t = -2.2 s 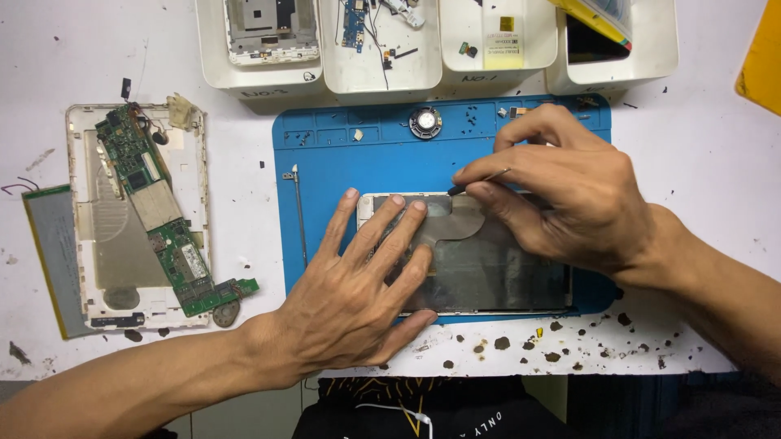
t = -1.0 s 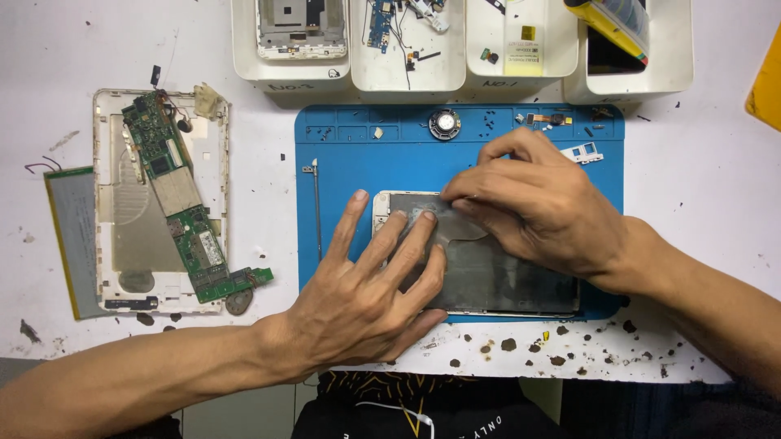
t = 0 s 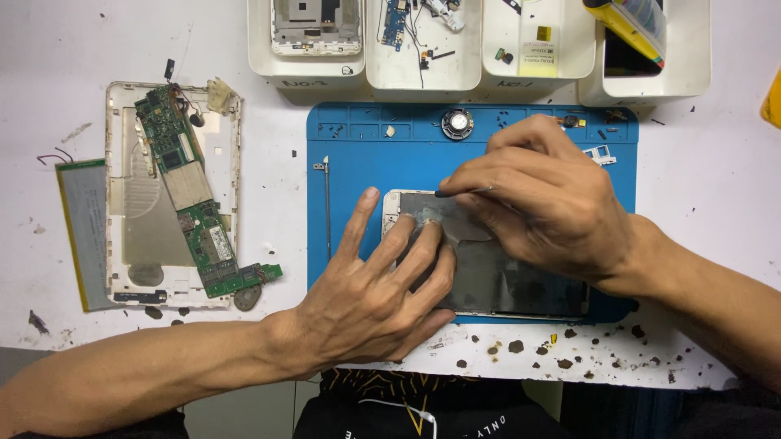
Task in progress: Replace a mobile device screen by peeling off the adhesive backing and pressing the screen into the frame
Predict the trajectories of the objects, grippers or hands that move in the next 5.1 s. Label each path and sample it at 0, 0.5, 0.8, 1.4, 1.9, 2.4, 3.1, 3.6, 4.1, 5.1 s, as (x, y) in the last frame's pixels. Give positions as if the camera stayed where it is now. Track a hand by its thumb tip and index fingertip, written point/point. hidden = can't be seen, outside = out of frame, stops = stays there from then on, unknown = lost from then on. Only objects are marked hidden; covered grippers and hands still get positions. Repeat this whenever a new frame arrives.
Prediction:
thin metal pry tool with black grip: (469, 190) (448, 196) (435, 197) (441, 190) (431, 184) (431, 185) (425, 182) (416, 193) (419, 177) (420, 183)
right hand: (458, 194)/(453, 181) (443, 198)/(435, 189) (433, 201)/(427, 192) (428, 199)/(424, 183) (422, 189)/(420, 186) (422, 191)/(416, 180) (417, 186)/(411, 176) (410, 198)/(405, 186) (413, 181)/(406, 174) (411, 195)/(402, 174)

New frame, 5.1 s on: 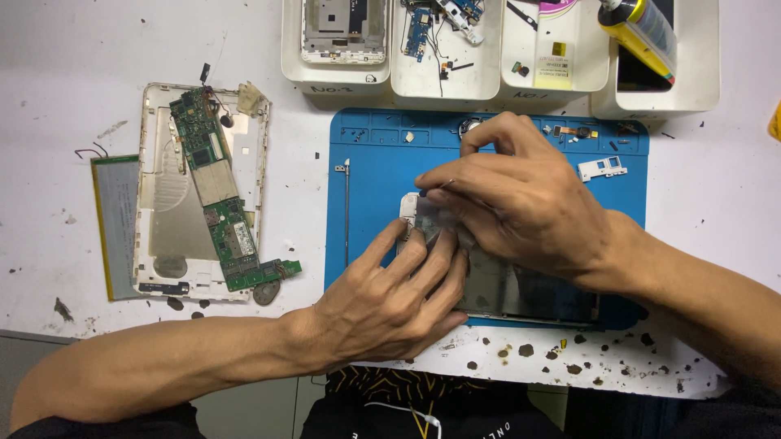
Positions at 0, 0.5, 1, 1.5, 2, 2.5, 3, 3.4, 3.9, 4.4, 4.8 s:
thin metal pry tool with black grip: (442, 187) (458, 187) (474, 201) (507, 188) (523, 190) (632, 183) (627, 203) stops
left hand: (469, 312)/(461, 250) (468, 313)/(459, 251) (468, 312)/(461, 251) (470, 315)/(462, 253) (472, 317)/(463, 254) (470, 273)/(476, 211) (471, 277)/(484, 203) (458, 304)/(476, 199) (457, 311)/(476, 205) (463, 309)/(470, 212) (455, 309)/(466, 212)
right hand: (430, 198)/(423, 178) (446, 194)/(441, 181) (465, 206)/(458, 194) (495, 195)/(492, 184) (509, 194)/(505, 182) (610, 207)/(603, 188) (631, 235)/(623, 196) (619, 247)/(634, 197) (577, 337)/(573, 219) (572, 326)/(578, 226) (640, 245)/(652, 182)

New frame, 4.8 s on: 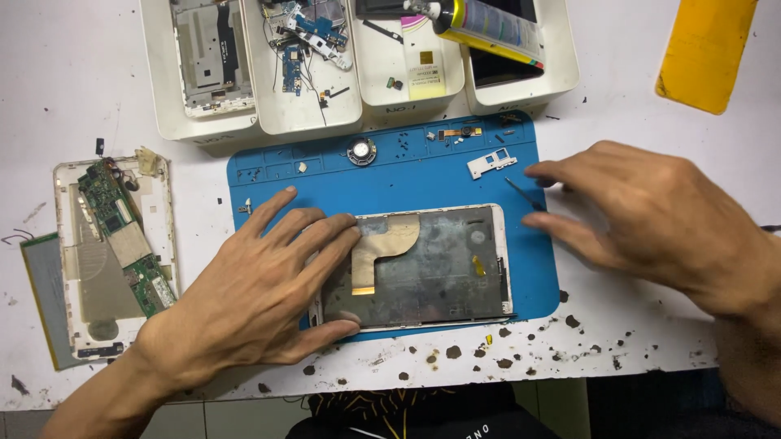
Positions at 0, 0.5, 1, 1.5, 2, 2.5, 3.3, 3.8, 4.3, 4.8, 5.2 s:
thin metal pry tool with black grip: (527, 196) (527, 202) (527, 195) (522, 183) (531, 175) (533, 164) (535, 163) (528, 162) (520, 173) (522, 164) (504, 160)
white tablet back cover with green circuit board: (116, 255) (116, 255) (116, 255) (116, 255) (116, 255) (116, 255) (116, 255) (118, 255) (153, 239) stops
left hand: (362, 329)/(356, 233) (441, 303)/(433, 220) (443, 315)/(431, 219) (423, 331)/(424, 224) (418, 334)/(423, 222) (421, 338)/(422, 225) (405, 345)/(408, 246) (108, 314)/(49, 286) (154, 293)/(88, 262) (113, 306)/(130, 316) (388, 303)/(386, 253)
right hand: (534, 233)/(531, 171) (538, 226)/(540, 207) (528, 219)/(529, 183) (533, 200)/(520, 185) (536, 170)/(521, 161) (544, 150)/(521, 150) (546, 135)/(524, 138) (536, 144)/(520, 136) (528, 152)/(508, 142) (523, 161)/(515, 144) (494, 159)/(491, 157)

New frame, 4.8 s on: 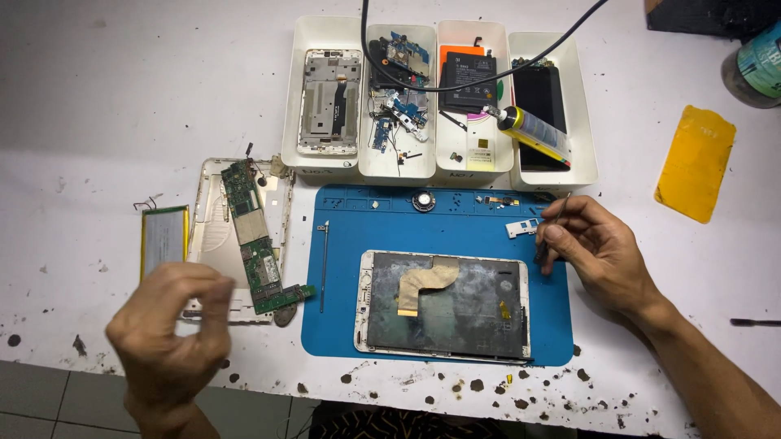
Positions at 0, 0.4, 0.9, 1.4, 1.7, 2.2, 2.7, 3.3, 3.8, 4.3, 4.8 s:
thin metal pry tool with black grip: (548, 234) (535, 229) (501, 250) (493, 255) (483, 254) (489, 251) (504, 255) (487, 262) (495, 253) (492, 254) (486, 257)
left hand: (224, 280)/(225, 293) (437, 319)/(439, 280) (452, 322)/(458, 268) (454, 324)/(463, 268) (451, 322)/(464, 267) (450, 322)/(462, 268) (445, 362)/(462, 269) (447, 358)/(462, 270) (446, 359)/(461, 271) (444, 360)/(461, 271) (443, 361)/(461, 281)
right hand: (549, 232)/(543, 219) (527, 226)/(524, 225) (512, 241)/(500, 241) (504, 257)/(496, 247) (482, 254)/(478, 247) (499, 255)/(492, 247) (513, 256)/(509, 250) (490, 264)/(486, 253) (501, 256)/(494, 250) (496, 259)/(497, 249) (481, 259)/(477, 252)

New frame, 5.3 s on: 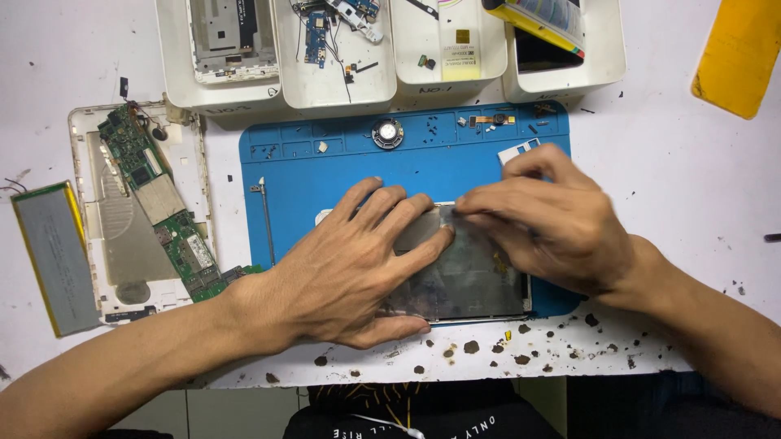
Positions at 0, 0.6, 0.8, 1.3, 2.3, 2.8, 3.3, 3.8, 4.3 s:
thin metal pry tool with black grip: (470, 212) (491, 208) (533, 180) (564, 191) hidden hidden hidden (574, 193) hidden
left hand: (431, 331)/(443, 235) (432, 331)/(446, 235) (433, 331)/(448, 237) (443, 336)/(456, 216) (443, 260)/(464, 210) (454, 250)/(463, 195) (457, 251)/(450, 220) (467, 241)/(460, 233) (467, 210)/(457, 224)
right hand: (469, 219)/(465, 203) (484, 218)/(479, 196) (508, 197)/(508, 180) (568, 217)/(558, 177) (523, 240)/(503, 211) (486, 289)/(513, 210) (522, 231)/(489, 234) (516, 241)/(488, 239) (539, 251)/(497, 200)

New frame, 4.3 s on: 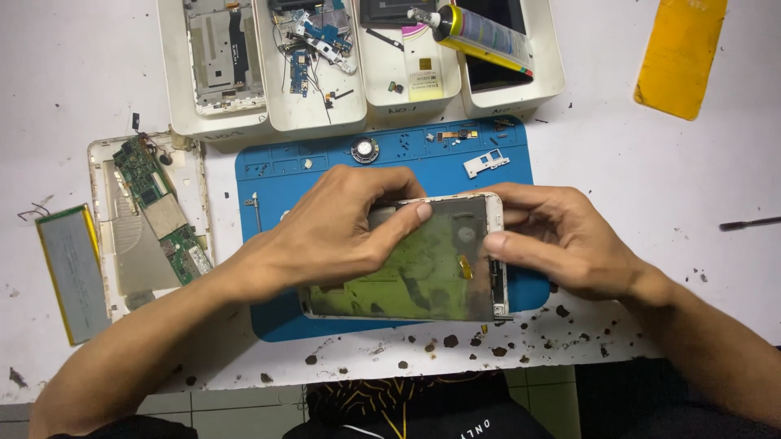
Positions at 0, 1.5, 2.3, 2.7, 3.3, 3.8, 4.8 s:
thin metal pry tool with black grip: hidden hidden hidden hidden hidden (544, 220) (430, 191)
left hand: (426, 210)/(421, 224) (480, 187)/(457, 193) (477, 177)/(465, 192) (406, 221)/(423, 200) (400, 264)/(407, 219) (388, 332)/(402, 233) (376, 321)/(382, 224)
right hand: (489, 242)/(454, 201) (477, 232)/(452, 208) (477, 223)/(454, 206) (480, 222)/(505, 243) (516, 194)/(520, 154) (539, 238)/(549, 218) (426, 201)/(420, 194)

